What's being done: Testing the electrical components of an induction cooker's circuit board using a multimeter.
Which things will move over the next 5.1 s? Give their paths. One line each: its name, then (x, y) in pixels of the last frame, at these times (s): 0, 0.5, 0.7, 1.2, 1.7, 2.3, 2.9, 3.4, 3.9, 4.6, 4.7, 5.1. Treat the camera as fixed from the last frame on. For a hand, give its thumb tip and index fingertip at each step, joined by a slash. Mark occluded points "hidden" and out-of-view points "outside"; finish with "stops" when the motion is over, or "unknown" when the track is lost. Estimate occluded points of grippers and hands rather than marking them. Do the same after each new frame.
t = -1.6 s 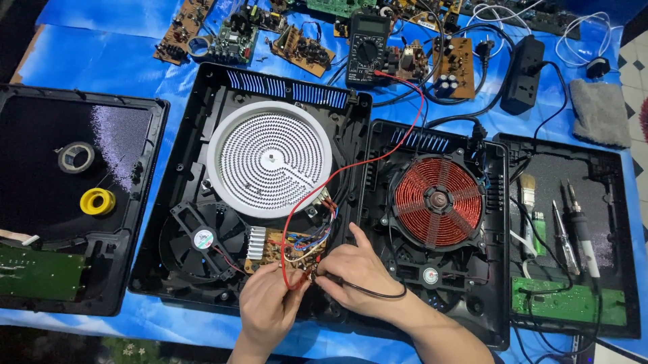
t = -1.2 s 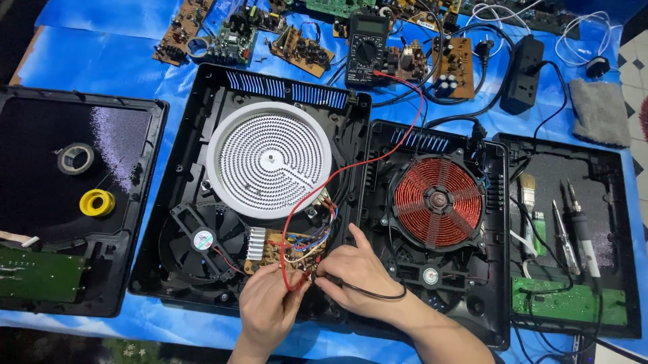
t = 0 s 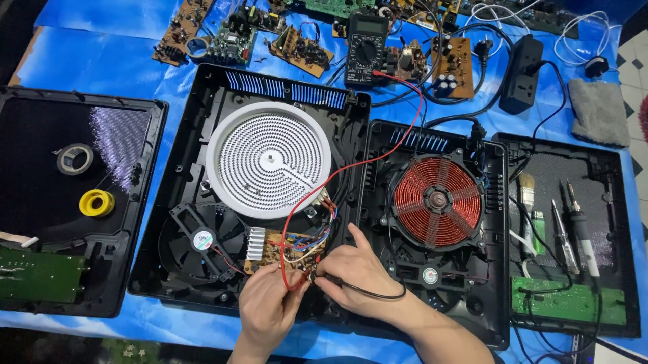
black multimeter probe: (330, 277) (330, 277) (331, 278) (343, 271) (334, 273) (335, 274) (337, 270) (337, 269) (338, 272) (337, 271) (338, 271) (342, 266)
right hand: (317, 282)/(324, 279) (318, 282)/(325, 279) (318, 278)/(325, 279) (328, 268)/(334, 275) (320, 274)/(326, 275) (321, 274)/(327, 278) (325, 268)/(332, 275) (323, 269)/(330, 271) (325, 272)/(332, 275) (325, 273)/(333, 276) (325, 272)/(333, 276) (328, 268)/(336, 272)

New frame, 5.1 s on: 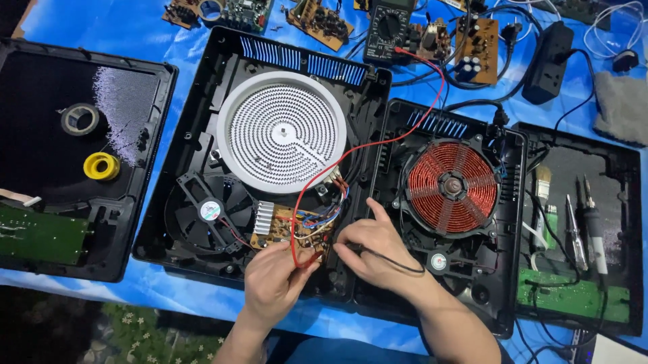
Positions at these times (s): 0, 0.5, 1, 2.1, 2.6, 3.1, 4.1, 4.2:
red multimeter probe: (307, 261) (308, 261) (302, 266) (316, 265) (292, 260) (269, 247) (256, 246) (257, 247)
black multimeter probe: (351, 246) (350, 244) (348, 254) (340, 261) (345, 251) (348, 224) (316, 251) (313, 256)
left hand: (317, 264)/(311, 257) (318, 264)/(312, 258) (313, 268)/(308, 262) (319, 268)/(323, 248) (300, 263)/(293, 255) (277, 250)/(271, 242) (265, 247)/(258, 242) (267, 247)/(260, 242)
right hand: (337, 246)/(344, 251) (336, 245)/(345, 250) (333, 254)/(340, 258) (323, 266)/(332, 264) (331, 256)/(334, 249) (329, 231)/(334, 232) (300, 253)/(299, 247) (300, 254)/(297, 251)

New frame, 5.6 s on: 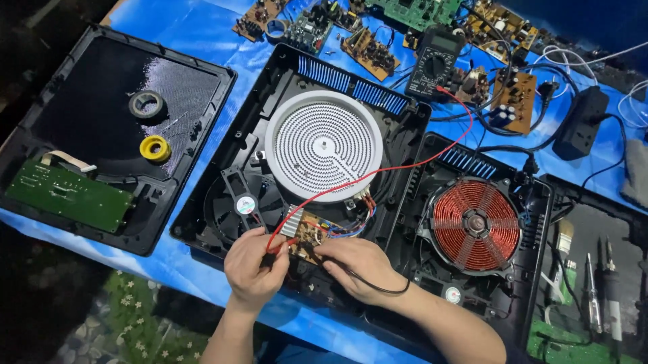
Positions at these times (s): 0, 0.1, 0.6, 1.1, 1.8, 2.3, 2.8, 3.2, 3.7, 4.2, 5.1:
red multimeter probe: (283, 246) (281, 248) (276, 248) (271, 244) (270, 250) (276, 253) (275, 253) (279, 248) (280, 248) (286, 247) (287, 246)
black multimeter probe: (335, 262) (338, 262) (338, 259) (323, 268) (323, 280) (321, 278) (335, 265) (334, 263) (335, 264) (336, 262) (340, 258)
left hand: (281, 245)/(280, 246) (281, 244)/(280, 245) (275, 245)/(276, 246) (276, 239)/(271, 240) (274, 240)/(275, 247) (284, 244)/(279, 246) (287, 244)/(281, 246) (290, 243)/(283, 245) (291, 243)/(283, 243) (295, 246)/(287, 243) (297, 246)/(290, 242)
right hand: (325, 263)/(316, 250) (326, 261)/(318, 249) (327, 262)/(319, 248) (319, 273)/(308, 263) (324, 278)/(307, 267) (323, 277)/(306, 266) (326, 263)/(317, 255) (324, 263)/(316, 255) (325, 263)/(318, 255) (328, 261)/(320, 255) (329, 257)/(323, 248)

